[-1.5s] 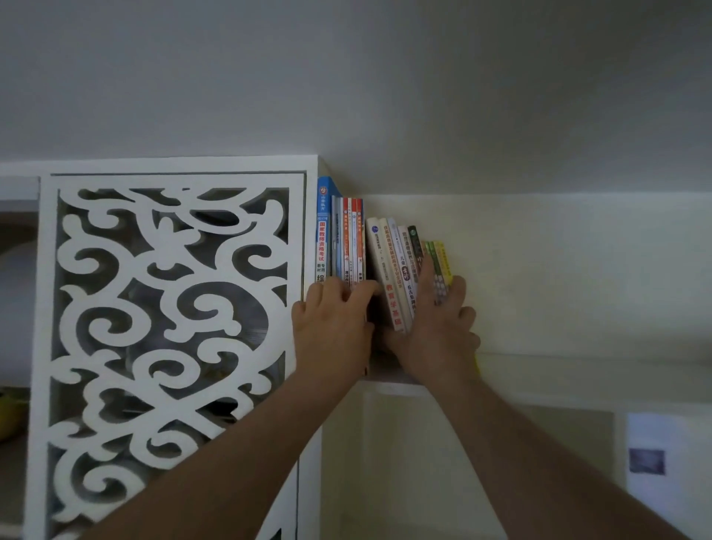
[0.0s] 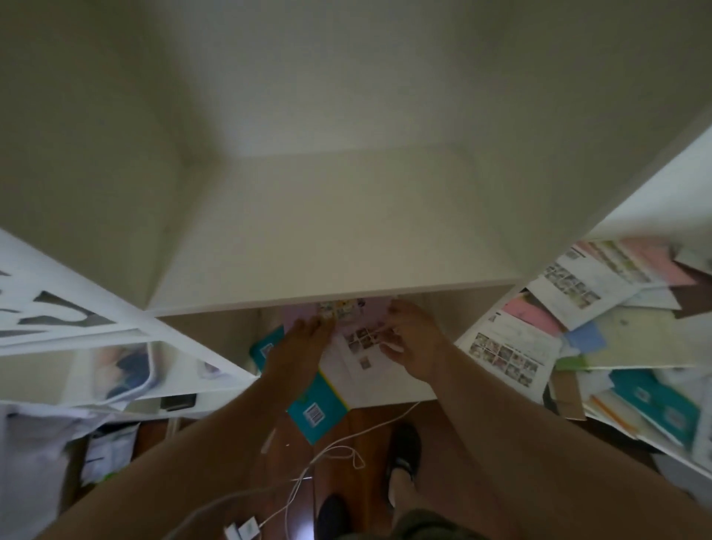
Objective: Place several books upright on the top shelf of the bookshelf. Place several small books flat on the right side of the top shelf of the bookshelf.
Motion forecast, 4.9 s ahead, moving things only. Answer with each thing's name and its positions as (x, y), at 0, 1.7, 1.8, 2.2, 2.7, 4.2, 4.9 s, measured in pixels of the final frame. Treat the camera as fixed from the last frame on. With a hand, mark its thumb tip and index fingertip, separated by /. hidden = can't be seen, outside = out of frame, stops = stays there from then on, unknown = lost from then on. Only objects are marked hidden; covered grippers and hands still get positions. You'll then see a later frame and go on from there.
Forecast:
illustrated picture book: (337, 310) hidden hidden hidden hidden (344, 370) outside

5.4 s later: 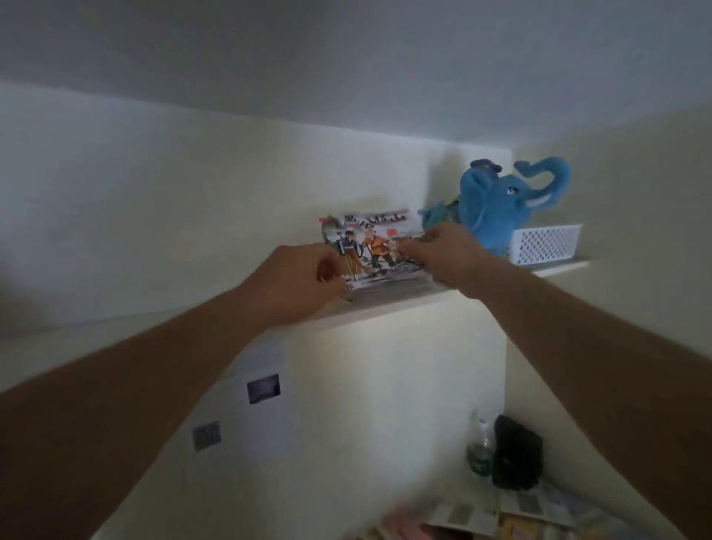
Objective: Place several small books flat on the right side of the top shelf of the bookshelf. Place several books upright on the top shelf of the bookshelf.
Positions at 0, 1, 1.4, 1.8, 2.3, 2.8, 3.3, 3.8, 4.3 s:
illustrated picture book: (376, 249) (384, 288) hidden hidden hidden hidden hidden hidden hidden
left hand: (347, 283)/(339, 282) (362, 301)/(337, 300) outside outside outside outside unknown

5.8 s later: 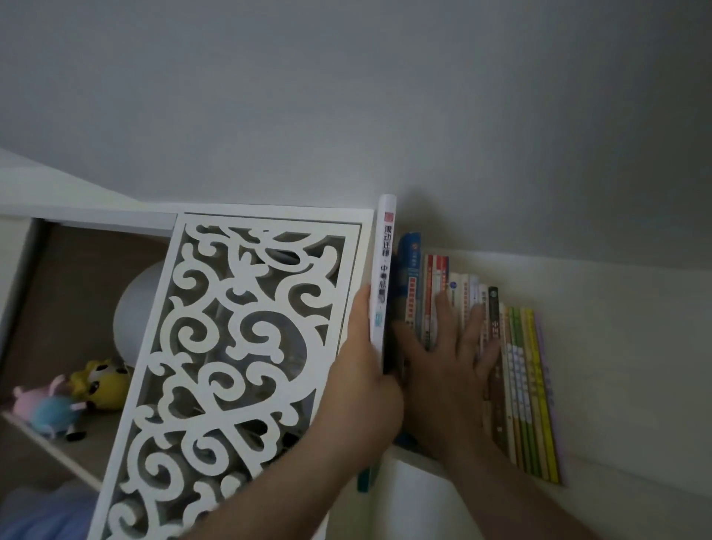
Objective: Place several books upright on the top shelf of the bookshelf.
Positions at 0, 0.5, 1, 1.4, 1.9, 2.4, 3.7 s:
thin purple book: (548, 395) (548, 395) (522, 360) (521, 367) hidden hidden hidden
white and teal textbook: (379, 323) (385, 311) (365, 298) stops
bunch of brown, green and yellow books: (520, 390) (522, 373) (508, 362) (508, 357) hidden hidden hidden
bunch of cream and white books: (467, 306) (469, 308) (457, 359) (455, 347) hidden hidden hidden
left hand: (377, 368)/(379, 271) (408, 313)/(394, 286) (429, 322)/(443, 283) (417, 354)/(427, 304) outside outside outside
right hand: (385, 369)/(394, 319) (395, 381)/(400, 308) (466, 379)/(526, 331) (471, 454)/(516, 371) outside outside outside

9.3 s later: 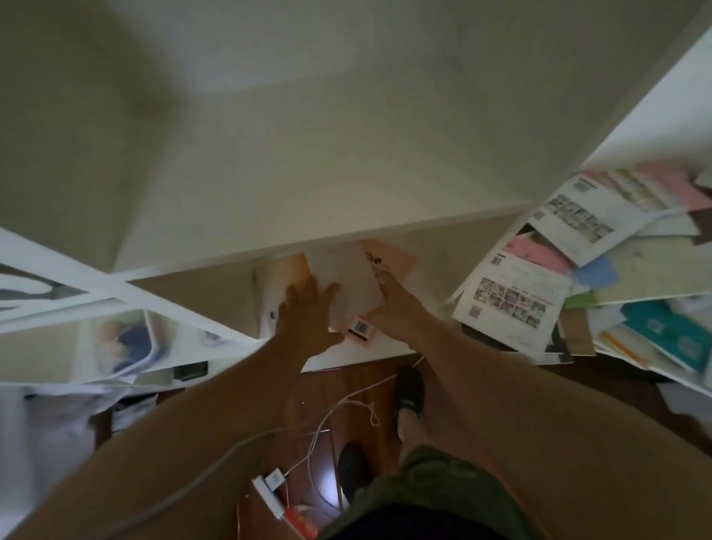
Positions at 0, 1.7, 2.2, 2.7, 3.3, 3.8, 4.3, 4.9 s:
orange and white textbook: (323, 287) (455, 176) hidden hidden hidden hidden hidden hidden
left hand: (341, 337)/(332, 285) (453, 327)/(454, 267) unknown

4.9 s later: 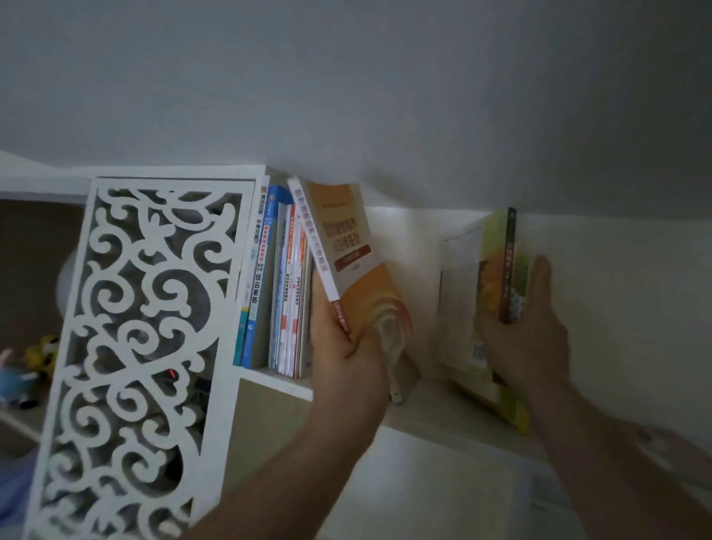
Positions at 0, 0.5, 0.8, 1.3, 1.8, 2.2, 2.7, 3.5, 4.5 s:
thin purple book: (662, 454) (662, 454) (662, 454) (662, 454) (662, 454) (662, 454) (461, 392) (399, 332) hidden
orange and white textbook: (350, 278) (384, 327) (377, 318) (336, 274) (336, 274) (336, 274) (336, 274) (336, 274) hidden
bunch of brown, green and yellow books: (495, 312) (418, 314) (434, 339) (382, 311) (375, 389) (373, 283) (366, 362) (383, 338) hidden
bunch of cream and white books: (349, 300) (341, 284) (349, 289) (319, 261) (318, 279) (318, 279) (318, 279) (318, 279) hidden
left hand: (377, 314)/(345, 261) (414, 353)/(360, 274) (408, 360)/(332, 276) (349, 299)/(357, 259) (389, 296)/(414, 256) (419, 303)/(415, 309) (397, 300)/(417, 290) (388, 279)/(397, 248) outside
right hand: (482, 306)/(547, 256) (405, 344)/(434, 263) (421, 402)/(425, 323) (320, 343)/(366, 283) (325, 356)/(362, 329) (570, 392)/(608, 388) (486, 410)/(506, 417) (350, 354)/(392, 328) outside

